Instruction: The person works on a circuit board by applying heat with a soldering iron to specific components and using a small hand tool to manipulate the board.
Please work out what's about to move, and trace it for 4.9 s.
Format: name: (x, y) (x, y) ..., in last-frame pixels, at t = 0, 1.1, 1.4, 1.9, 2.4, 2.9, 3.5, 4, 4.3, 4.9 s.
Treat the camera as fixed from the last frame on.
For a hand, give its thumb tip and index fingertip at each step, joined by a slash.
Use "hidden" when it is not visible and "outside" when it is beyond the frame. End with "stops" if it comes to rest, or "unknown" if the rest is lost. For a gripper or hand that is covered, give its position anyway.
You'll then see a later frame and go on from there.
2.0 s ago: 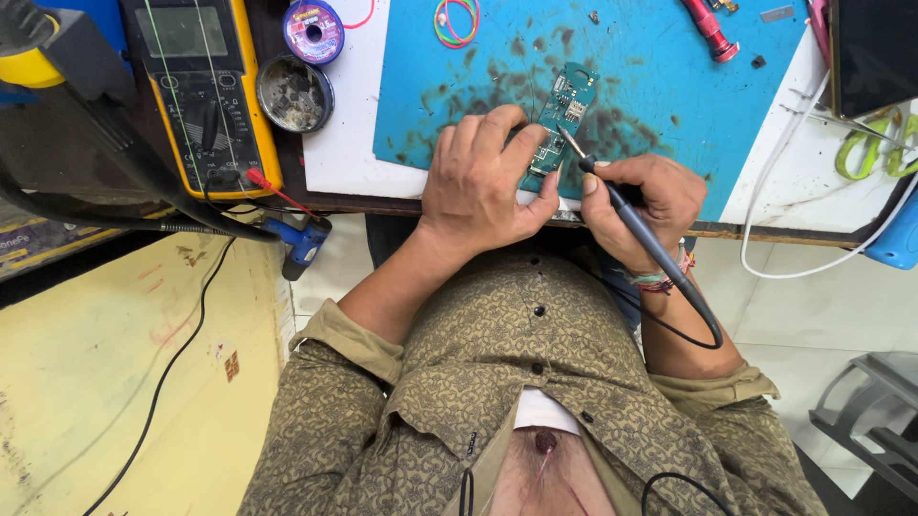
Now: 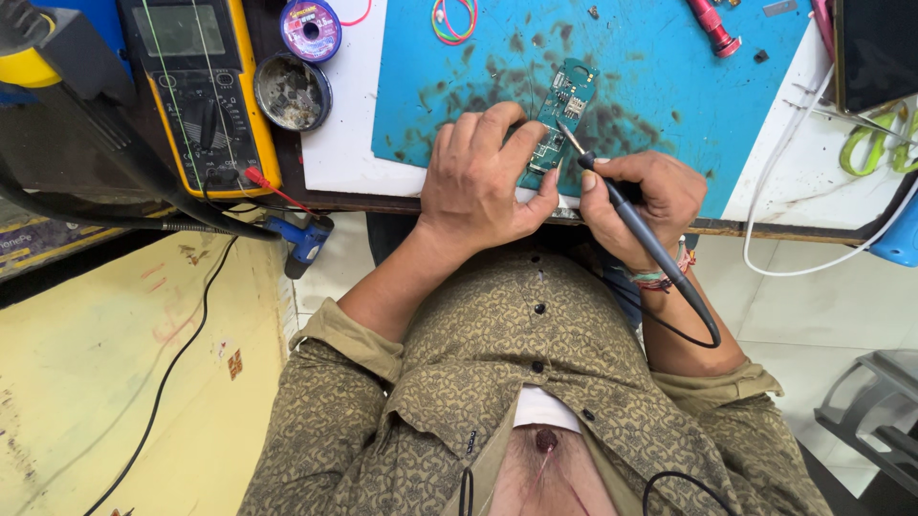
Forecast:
grey soldering iron: (631, 218) (645, 219) (663, 216) (684, 213) (635, 216) (605, 222) stops
left hand: (550, 172)/(537, 128) (549, 172)/(538, 128) (553, 191)/(542, 144) (527, 160)/(575, 87) (530, 167)/(510, 120) (526, 163)/(515, 127) stops
right hand: (590, 172)/(605, 166) (614, 171)/(630, 167) (636, 172)/(658, 160) (673, 176)/(700, 156) (607, 174)/(625, 164) (569, 184)/(585, 177) stops

